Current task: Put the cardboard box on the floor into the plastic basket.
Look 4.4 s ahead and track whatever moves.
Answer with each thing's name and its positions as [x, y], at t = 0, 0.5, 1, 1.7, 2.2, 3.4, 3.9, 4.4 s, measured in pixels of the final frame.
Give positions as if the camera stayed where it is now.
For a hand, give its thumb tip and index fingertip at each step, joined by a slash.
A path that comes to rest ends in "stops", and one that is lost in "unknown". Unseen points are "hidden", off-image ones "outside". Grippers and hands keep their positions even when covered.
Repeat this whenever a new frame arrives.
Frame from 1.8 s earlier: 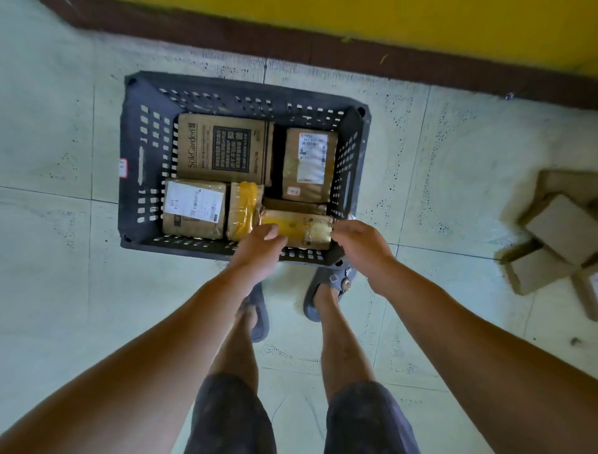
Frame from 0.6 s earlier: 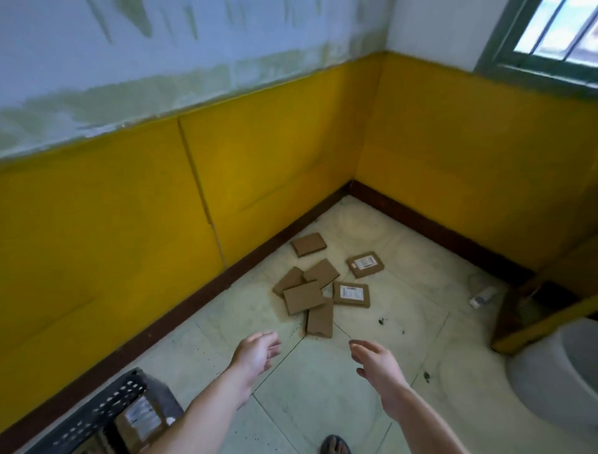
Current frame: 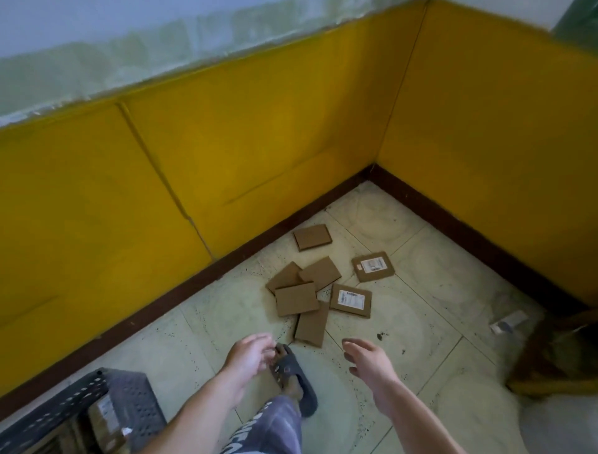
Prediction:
plain flat cardboard box: [296, 299] [296, 299] [296, 299] [296, 297] [296, 278] [201, 372] outside outside
left hand: [269, 338]/[274, 335] [282, 285]/[286, 283] [291, 296]/[290, 299] [285, 304]/[283, 305] [278, 287]/[272, 285] outside outside outside
right hand: [347, 345]/[341, 339] [349, 288]/[345, 288] [334, 295]/[333, 295] [314, 303]/[313, 304] [322, 281]/[318, 278] [254, 318]/[244, 325] outside outside

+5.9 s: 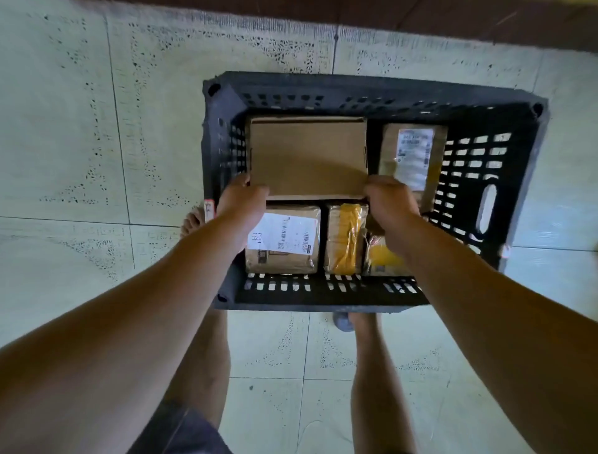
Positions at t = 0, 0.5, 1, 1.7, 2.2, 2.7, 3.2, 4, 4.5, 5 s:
plain flat cardboard box: [307, 157] [294, 152] [308, 153] stops
left hand: [264, 188]/[248, 171] [268, 170]/[255, 157] [352, 223]/[342, 213] unknown
right hand: [369, 187]/[357, 184] [350, 179]/[348, 181] [482, 236]/[476, 240] unknown

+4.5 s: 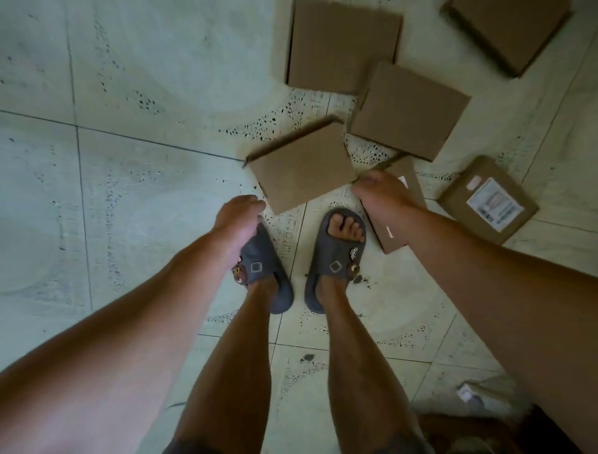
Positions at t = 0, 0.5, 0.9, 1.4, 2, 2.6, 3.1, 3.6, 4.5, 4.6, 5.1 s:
cardboard box with loose flap: [302, 167] [299, 166] [315, 157] hidden hidden hidden hidden hidden outside outside outside
left hand: [265, 206]/[267, 204] [268, 201]/[271, 197] [247, 215]/[258, 181] unknown
right hand: [354, 183]/[352, 181] [346, 175]/[341, 176] [395, 201]/[381, 194] unknown

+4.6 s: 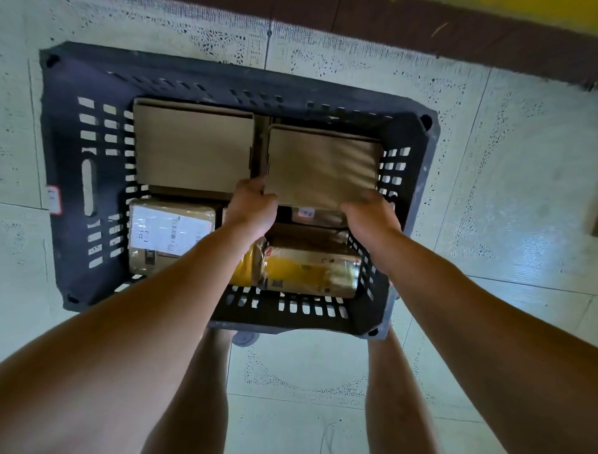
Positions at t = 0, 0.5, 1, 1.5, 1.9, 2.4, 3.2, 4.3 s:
left hand: [271, 200]/[281, 173] [290, 196]/[290, 179] [458, 375]/[453, 291] unknown
right hand: [347, 206]/[342, 207] [352, 202]/[353, 183] outside unknown

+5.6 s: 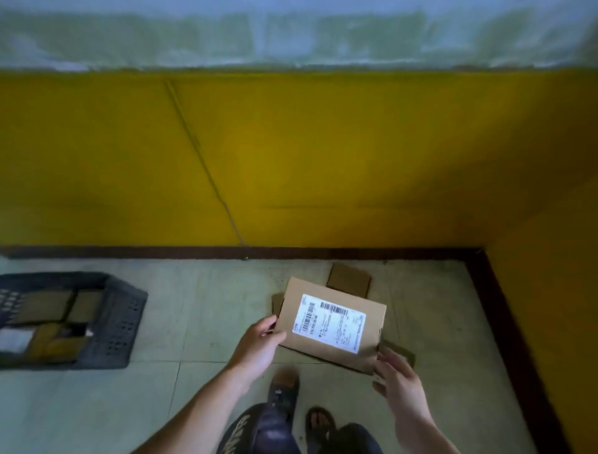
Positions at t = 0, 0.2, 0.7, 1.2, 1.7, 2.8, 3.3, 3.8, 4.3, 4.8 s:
cardboard box with white shipping label: [331, 324] [265, 333] [18, 415] outside outside [75, 302] [92, 301] stops
left hand: [286, 328]/[281, 311] [216, 367]/[219, 349] outside outside outside [41, 309]/[51, 306] [59, 309]/[67, 305] [16, 301]/[25, 299] outside outside
right hand: [374, 362]/[371, 348] [315, 348]/[308, 340] [74, 397]/[64, 388] outside outside [78, 304]/[77, 305] [88, 308]/[88, 309] [35, 303]/[38, 302] outside outside

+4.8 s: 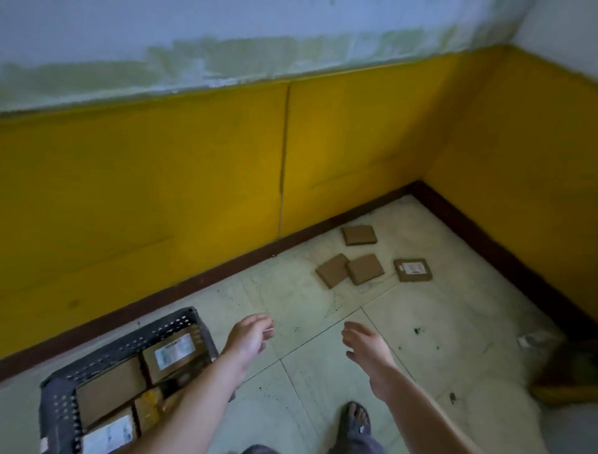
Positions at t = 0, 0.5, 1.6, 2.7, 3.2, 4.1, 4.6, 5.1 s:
plain flat cardboard box: [365, 269] [365, 269] [365, 269] [365, 267] [385, 233] [409, 174] [363, 283] [254, 412]
left hand: [267, 318]/[274, 315] [438, 281]/[440, 279] [403, 219]/[402, 221] [361, 271]/[360, 271] [379, 238]/[373, 233] [421, 189]/[402, 188] [406, 332]/[386, 331] outside
right hand: [344, 335]/[340, 324] [499, 305]/[487, 299] [446, 223]/[442, 223] [383, 265]/[383, 269] [407, 230]/[404, 230] [450, 166]/[445, 163] [400, 249]/[390, 246] [308, 355]/[300, 352]

